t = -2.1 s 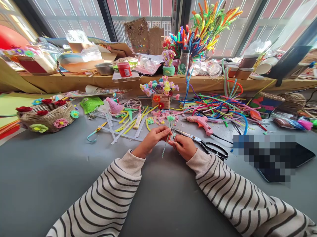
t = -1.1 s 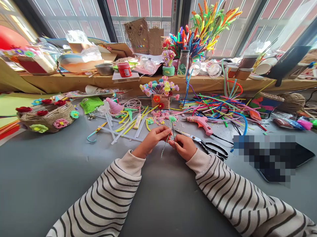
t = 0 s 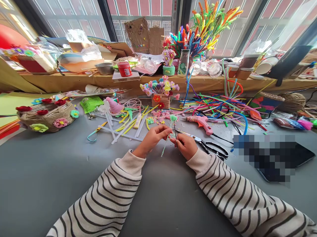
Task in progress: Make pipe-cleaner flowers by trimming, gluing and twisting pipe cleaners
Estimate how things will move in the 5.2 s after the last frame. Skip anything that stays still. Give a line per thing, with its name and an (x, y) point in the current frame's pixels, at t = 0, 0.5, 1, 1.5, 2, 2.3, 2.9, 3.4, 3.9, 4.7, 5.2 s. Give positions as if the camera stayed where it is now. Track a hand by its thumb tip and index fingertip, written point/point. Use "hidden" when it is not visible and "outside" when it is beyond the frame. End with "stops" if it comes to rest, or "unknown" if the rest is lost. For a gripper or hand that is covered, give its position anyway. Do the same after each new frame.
light green pipe-cleaner flower: (169, 133) (170, 134) (169, 133) (167, 132) (168, 133) (168, 133) (169, 134) (164, 130) (167, 130) (169, 133) (171, 133)
right hand: (172, 139)/(178, 147) (170, 142)/(177, 148) (171, 141)/(178, 148) (169, 143)/(176, 149) (169, 143)/(176, 149) (170, 142)/(176, 149) (169, 142)/(176, 148) (171, 140)/(174, 149) (172, 141)/(170, 147) (170, 144)/(172, 150) (171, 141)/(173, 147)

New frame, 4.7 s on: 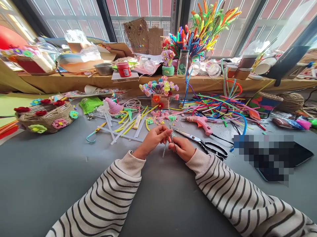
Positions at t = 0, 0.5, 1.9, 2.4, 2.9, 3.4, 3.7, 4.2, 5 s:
light green pipe-cleaner flower: (168, 134) (170, 133) (170, 132) (169, 132) (168, 132) (168, 132) (169, 133) (169, 133) (162, 126)
left hand: (172, 132)/(168, 136) (172, 134)/(171, 136) (170, 131)/(169, 134) (171, 131)/(170, 135) (171, 132)/(169, 135) (171, 131)/(169, 136) (171, 132)/(170, 137) (171, 132)/(170, 136) (163, 125)/(165, 122)
right hand: (169, 144)/(172, 150) (171, 142)/(173, 147) (169, 143)/(177, 149) (170, 142)/(177, 148) (170, 142)/(177, 148) (170, 141)/(177, 148) (170, 142)/(177, 149) (170, 141)/(177, 148) (171, 139)/(176, 143)

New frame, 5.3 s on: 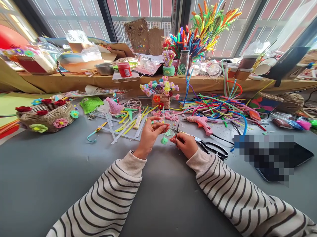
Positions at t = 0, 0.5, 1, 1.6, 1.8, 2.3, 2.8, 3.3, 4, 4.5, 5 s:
light green pipe-cleaner flower: (164, 128) (164, 128) (163, 128) (170, 121) (172, 121) (172, 127) (169, 130) (170, 131) (170, 130) stops
small dark thread snips: (177, 132) (172, 134) (167, 142) (172, 134) stops
left hand: (166, 126)/(162, 119) (161, 124)/(161, 123) (163, 125)/(162, 125) (167, 127)/(168, 123) (170, 131)/(169, 126) (172, 132)/(169, 129) (170, 131)/(168, 131) (170, 131)/(168, 131) stops
right hand: (171, 140)/(176, 144) (169, 144)/(175, 149) (165, 153)/(175, 153) (170, 143)/(178, 147) stops

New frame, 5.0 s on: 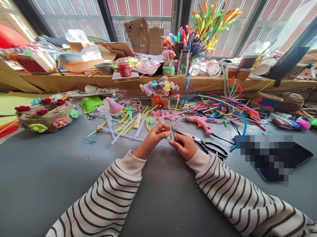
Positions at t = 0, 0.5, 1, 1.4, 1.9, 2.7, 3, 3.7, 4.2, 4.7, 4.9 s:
light green pipe-cleaner flower: (171, 128) (171, 131) (170, 130) (169, 134) (169, 133) (169, 134) (169, 135) (168, 137) (166, 139) (166, 145) (166, 143)
small dark thread snips: (174, 134) (175, 133) (173, 132) (173, 133) (173, 132) (173, 133) (173, 133) (175, 131) (175, 130) (180, 126) (181, 126)
left hand: (170, 133)/(169, 133) (172, 133)/(171, 136) (171, 133)/(170, 136) (172, 134)/(168, 138) (172, 132)/(170, 138) (172, 134)/(170, 140) (173, 134)/(170, 141) (173, 135)/(169, 141) (171, 134)/(167, 141) (173, 140)/(169, 145) (172, 139)/(168, 144)
right hand: (170, 143)/(179, 147) (170, 142)/(178, 148) (171, 142)/(179, 148) (171, 143)/(175, 150) (170, 142)/(175, 149) (170, 142)/(175, 149) (171, 142)/(176, 149) (172, 139)/(176, 149) (173, 139)/(176, 148) (178, 133)/(178, 145) (181, 132)/(176, 143)

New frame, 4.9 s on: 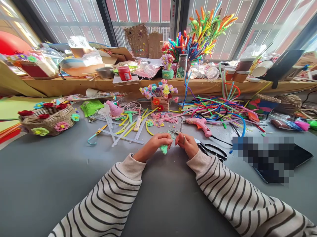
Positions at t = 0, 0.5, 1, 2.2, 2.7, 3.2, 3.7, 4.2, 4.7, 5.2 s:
light green pipe-cleaner flower: (165, 145) (165, 146) (164, 145) (161, 152) (161, 152) (161, 153) (163, 154) (163, 155) stops
small dark thread snips: (181, 128) (181, 129) (178, 130) (173, 134) stops
left hand: (172, 141)/(168, 147) (172, 141)/(167, 146) (172, 136)/(172, 143) (172, 136)/(169, 141) (170, 135)/(167, 139) (170, 136)/(167, 140) stops
right hand: (180, 134)/(176, 145) (181, 135)/(176, 145) (174, 138)/(177, 147) (170, 143)/(175, 151) (172, 142)/(174, 151) (170, 144)/(178, 151) (170, 144)/(176, 152) (172, 145)/(172, 150) (170, 143)/(176, 151) (170, 145)/(177, 151)

